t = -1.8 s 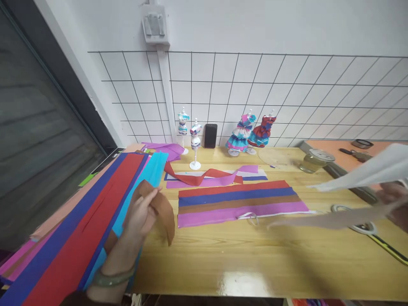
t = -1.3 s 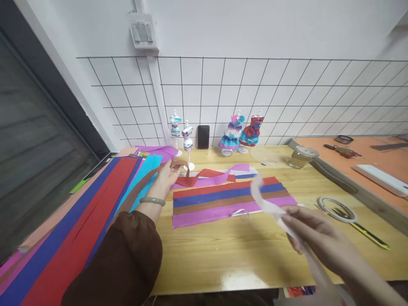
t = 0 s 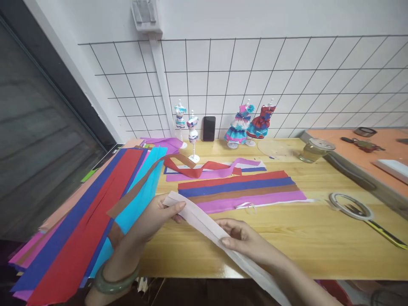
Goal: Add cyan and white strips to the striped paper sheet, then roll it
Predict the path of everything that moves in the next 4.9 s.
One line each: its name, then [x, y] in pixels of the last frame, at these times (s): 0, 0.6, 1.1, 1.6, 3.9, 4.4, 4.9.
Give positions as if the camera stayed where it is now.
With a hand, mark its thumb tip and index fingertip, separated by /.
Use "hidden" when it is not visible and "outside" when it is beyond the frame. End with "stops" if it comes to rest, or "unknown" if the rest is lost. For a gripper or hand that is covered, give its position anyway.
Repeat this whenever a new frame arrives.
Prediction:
white crepe paper strip: [218, 236] [227, 232] [224, 223] [226, 220] [228, 231] [227, 230] [230, 227]
left hand: [186, 204]/[187, 206] [180, 226]/[177, 236] [182, 221]/[176, 231] [180, 219]/[178, 223] unknown
right hand: [224, 242]/[214, 230] [234, 232]/[242, 242] [233, 219]/[237, 228] [233, 213]/[234, 220] [236, 223]/[235, 227] [235, 223]/[236, 227] [239, 221]/[239, 226]

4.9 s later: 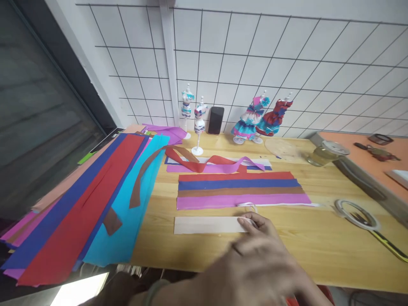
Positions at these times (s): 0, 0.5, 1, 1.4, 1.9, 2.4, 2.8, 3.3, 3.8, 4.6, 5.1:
white crepe paper strip: [231, 224] [231, 223] [229, 217] [228, 214] [229, 213] [228, 210] stops
right hand: [241, 220]/[240, 224] [240, 218]/[239, 223] [238, 212]/[235, 216] [237, 210]/[234, 213] [237, 208]/[234, 211] [237, 205]/[235, 211] [237, 204]/[236, 211] stops

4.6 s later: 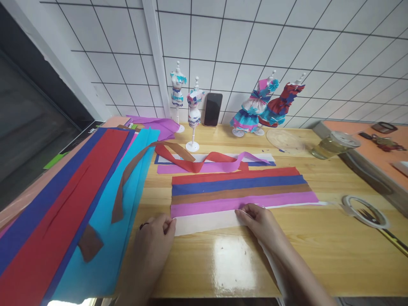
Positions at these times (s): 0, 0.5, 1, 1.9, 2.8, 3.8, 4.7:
white crepe paper strip: [228, 218] [228, 219] [228, 219] [228, 219] [228, 218] [237, 219] [250, 224]
thin white tape backing strip: [269, 207] [269, 207] [269, 207] [269, 207] [269, 207] [269, 207] [299, 212]
left hand: [172, 221]/[170, 230] [170, 221]/[169, 230] [171, 221]/[170, 230] [170, 221]/[169, 231] [171, 221]/[170, 231] [244, 249]/[241, 222] [243, 245]/[240, 220]
right hand: [240, 211]/[242, 219] [238, 211]/[243, 219] [239, 211]/[244, 219] [239, 210]/[243, 219] [238, 210]/[244, 220] [240, 211]/[244, 220] [252, 209]/[247, 210]

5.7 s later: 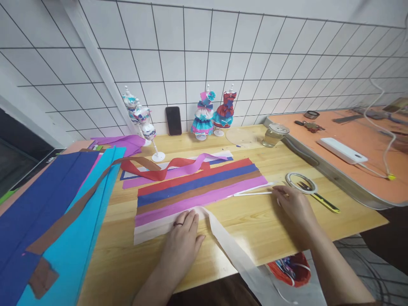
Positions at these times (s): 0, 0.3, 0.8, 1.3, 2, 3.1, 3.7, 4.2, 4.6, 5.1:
white crepe paper strip: [212, 218] [212, 218] [212, 219] [205, 223] [212, 209] stops
thin white tape backing strip: [258, 194] [269, 192] [268, 187] stops
right hand: [275, 192]/[273, 190] [289, 190]/[287, 189] [245, 202]/[242, 198] [213, 235]/[216, 240] [227, 203]/[231, 208] [230, 199]/[233, 204] [231, 197]/[236, 203] stops

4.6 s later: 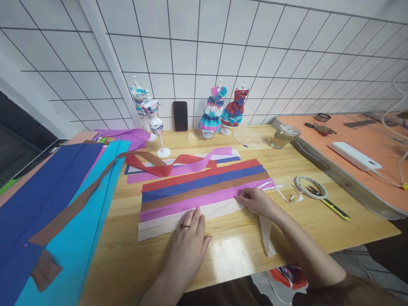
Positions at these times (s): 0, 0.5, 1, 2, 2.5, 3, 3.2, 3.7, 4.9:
white crepe paper strip: [218, 208] [218, 209] [218, 209] [215, 210] [217, 210] [238, 205] [240, 204] [225, 195] [205, 185]
left hand: [207, 235]/[205, 216] [207, 235]/[205, 216] [206, 236]/[204, 215] [146, 220]/[143, 221] [155, 218]/[152, 209] [233, 210]/[237, 205] [233, 202]/[235, 199] unknown
right hand: [237, 197]/[245, 204] [237, 197]/[245, 203] [238, 198]/[245, 203] [236, 197]/[247, 203] [237, 196]/[243, 202] [249, 204]/[247, 202] [253, 204]/[250, 202] [248, 197]/[235, 186] [293, 183]/[287, 178]

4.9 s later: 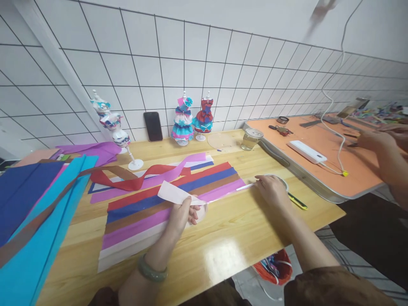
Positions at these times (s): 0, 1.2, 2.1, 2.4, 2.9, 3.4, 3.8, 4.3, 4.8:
white crepe paper strip: [175, 196] [175, 195] [205, 208] stops
thin white tape backing strip: [247, 186] [268, 181] stops
left hand: [193, 196]/[197, 198] [194, 194]/[197, 198] [202, 205]/[196, 188] [202, 207]/[196, 189] [204, 214]/[204, 198] [206, 214]/[207, 206] [205, 214]/[206, 207] [206, 212]/[206, 207] [204, 209]/[204, 205]
right hand: [259, 182]/[254, 178] [287, 172]/[288, 165] [225, 197]/[223, 195] [239, 187]/[240, 186] [246, 182]/[247, 187] [248, 189]/[247, 191] stops

